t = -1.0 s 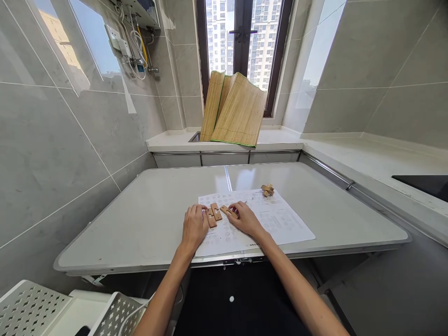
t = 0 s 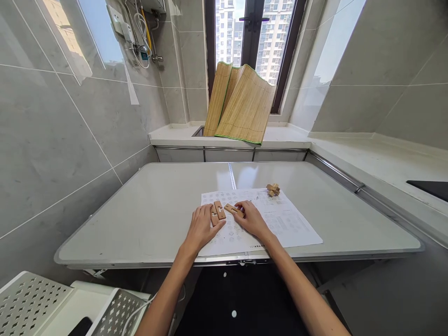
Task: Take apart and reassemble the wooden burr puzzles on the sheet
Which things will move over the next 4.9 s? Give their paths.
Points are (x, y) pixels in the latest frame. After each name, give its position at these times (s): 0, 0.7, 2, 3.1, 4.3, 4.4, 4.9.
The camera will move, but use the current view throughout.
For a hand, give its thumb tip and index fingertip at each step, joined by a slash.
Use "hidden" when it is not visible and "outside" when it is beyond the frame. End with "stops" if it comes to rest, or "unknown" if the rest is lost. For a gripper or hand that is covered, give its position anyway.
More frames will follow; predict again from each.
notched wooden puzzle slat: (214, 216) (214, 216) (231, 219) (232, 223) stops
slotted wooden puzzle slat: (232, 210) (233, 209) (238, 211) (238, 216) (232, 221) stops
left hand: (224, 221)/(217, 207) (223, 221)/(211, 209) (224, 224)/(226, 234) (225, 227)/(227, 234) (225, 228)/(226, 236) stops
right hand: (235, 212)/(235, 207) (236, 212)/(237, 210) (245, 217)/(239, 217) (241, 227)/(238, 212) (238, 234)/(231, 216) (236, 236)/(227, 219) (238, 233)/(233, 224)

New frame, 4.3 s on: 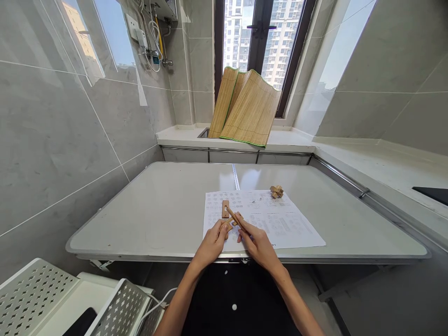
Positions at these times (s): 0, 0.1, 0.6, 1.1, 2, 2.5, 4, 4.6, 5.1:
notched wooden puzzle slat: (233, 221) (234, 220) (235, 220) (235, 219) (235, 220) (235, 220) (215, 211) stops
slotted wooden puzzle slat: (225, 208) (225, 208) (225, 208) (225, 208) (225, 208) (225, 208) (224, 206) (224, 218) (225, 219)
slotted wooden puzzle slat: (235, 218) (233, 221) (233, 221) (234, 222) (231, 225) (231, 224) (217, 216) stops
left hand: (228, 224)/(229, 233) (228, 224)/(229, 233) (230, 226)/(231, 234) (229, 224)/(228, 234) (230, 226)/(232, 233) (230, 226)/(233, 232) (220, 218)/(222, 224) (219, 219)/(221, 218) (221, 221)/(223, 224)
right hand: (241, 231)/(234, 214) (239, 233)/(231, 217) (241, 230)/(236, 221) (239, 232)/(238, 231) (239, 237)/(236, 234) (238, 238)/(234, 229) (224, 215)/(221, 204) (237, 208)/(226, 203) (232, 214)/(227, 206)

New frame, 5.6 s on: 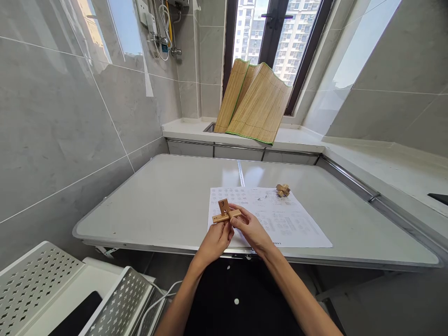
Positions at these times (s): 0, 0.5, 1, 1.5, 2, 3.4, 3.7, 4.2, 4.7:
notched wooden puzzle slat: (225, 212) (228, 213) (229, 213) (233, 207) (231, 209) (233, 209) (240, 214) (242, 227) (242, 231)
slotted wooden puzzle slat: (234, 215) (238, 216) (239, 217) hidden hidden hidden (239, 217) (246, 229) (246, 231)
slotted wooden puzzle slat: (223, 218) (225, 219) (226, 221) (227, 211) (225, 215) (227, 216) (235, 220) (239, 238) (238, 237)
left hand: (232, 221)/(230, 238) (236, 224)/(240, 234) (237, 224)/(238, 237) (233, 219)/(232, 223) (230, 221)/(225, 212) (235, 222)/(225, 205) (240, 230)/(225, 206) (248, 241)/(239, 213) (248, 242)/(240, 217)
right hand: (230, 220)/(229, 205) (231, 225)/(232, 207) (232, 226)/(232, 210) (236, 215)/(232, 204) (232, 217)/(230, 204) (237, 214)/(236, 207) (246, 216)/(240, 211) (251, 230)/(240, 223) (247, 226)/(239, 233)

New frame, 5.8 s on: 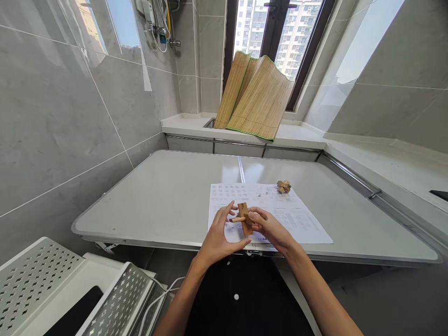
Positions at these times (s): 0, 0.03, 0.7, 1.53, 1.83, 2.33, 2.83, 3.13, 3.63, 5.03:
notched wooden puzzle slat: (245, 218) (246, 216) (280, 188) (274, 194) stops
slotted wooden puzzle slat: (247, 216) (248, 215) (262, 204) (275, 193) stops
slotted wooden puzzle slat: (239, 219) (241, 217) (256, 207) (272, 196) stops
left hand: (247, 239)/(236, 203) (247, 238)/(235, 202) (243, 231)/(244, 220) (243, 231)/(244, 226) stops
right hand: (248, 213)/(244, 214) (249, 212)/(246, 213) (270, 190)/(284, 187) (273, 210)/(285, 199) (272, 218)/(271, 218) (271, 219)/(270, 221) stops

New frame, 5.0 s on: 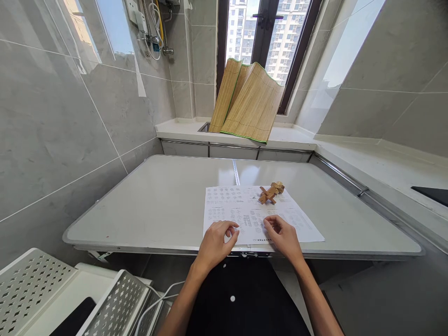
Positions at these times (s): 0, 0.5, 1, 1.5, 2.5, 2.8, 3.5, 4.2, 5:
notched wooden puzzle slat: (268, 196) (268, 196) (268, 196) (268, 196) (266, 196) (259, 203) (235, 227) stops
slotted wooden puzzle slat: (269, 195) (269, 195) (269, 195) (269, 195) (266, 195) (258, 202) (231, 222) (235, 222) (235, 220)
slotted wooden puzzle slat: (266, 198) (266, 198) (266, 198) (266, 198) (263, 198) (256, 206) (232, 233) stops
left hand: (237, 232)/(239, 230) (237, 232)/(239, 230) (237, 232)/(239, 230) (237, 232)/(239, 230) (237, 233)/(239, 231) (237, 233)/(239, 230) (244, 242)/(236, 211) (228, 221)/(235, 211) (227, 222)/(234, 215)
right hand: (265, 221)/(264, 224) (265, 221)/(264, 224) (265, 222)/(265, 225) (265, 221)/(265, 224) (269, 193)/(265, 206) unknown

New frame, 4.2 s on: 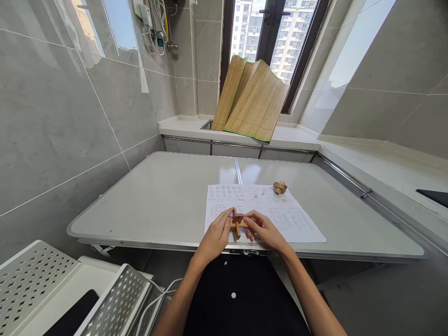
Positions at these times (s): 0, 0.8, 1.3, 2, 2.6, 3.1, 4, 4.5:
notched wooden puzzle slat: (238, 224) (238, 224) (235, 224) (239, 228) (236, 223) (232, 218) (230, 214) (232, 221)
slotted wooden puzzle slat: (237, 219) (238, 218) (238, 218) (237, 221) (231, 215) (226, 214) (234, 213) (242, 224)
slotted wooden puzzle slat: (237, 231) (237, 230) (237, 230) (239, 234) (244, 222) (246, 217) (245, 222) (245, 222)
left hand: (231, 219)/(237, 209) (229, 219)/(236, 213) (233, 222)/(235, 213) (237, 224)/(236, 224) (231, 218)/(230, 220) (225, 213)/(225, 215) (230, 216)/(228, 218) (235, 218)/(232, 226)
right hand: (245, 218)/(243, 223) (244, 219)/(243, 224) (246, 217)/(244, 221) (237, 249)/(240, 206) (240, 237)/(241, 208) (241, 228)/(246, 204) (235, 239)/(248, 199) (236, 235)/(241, 208)

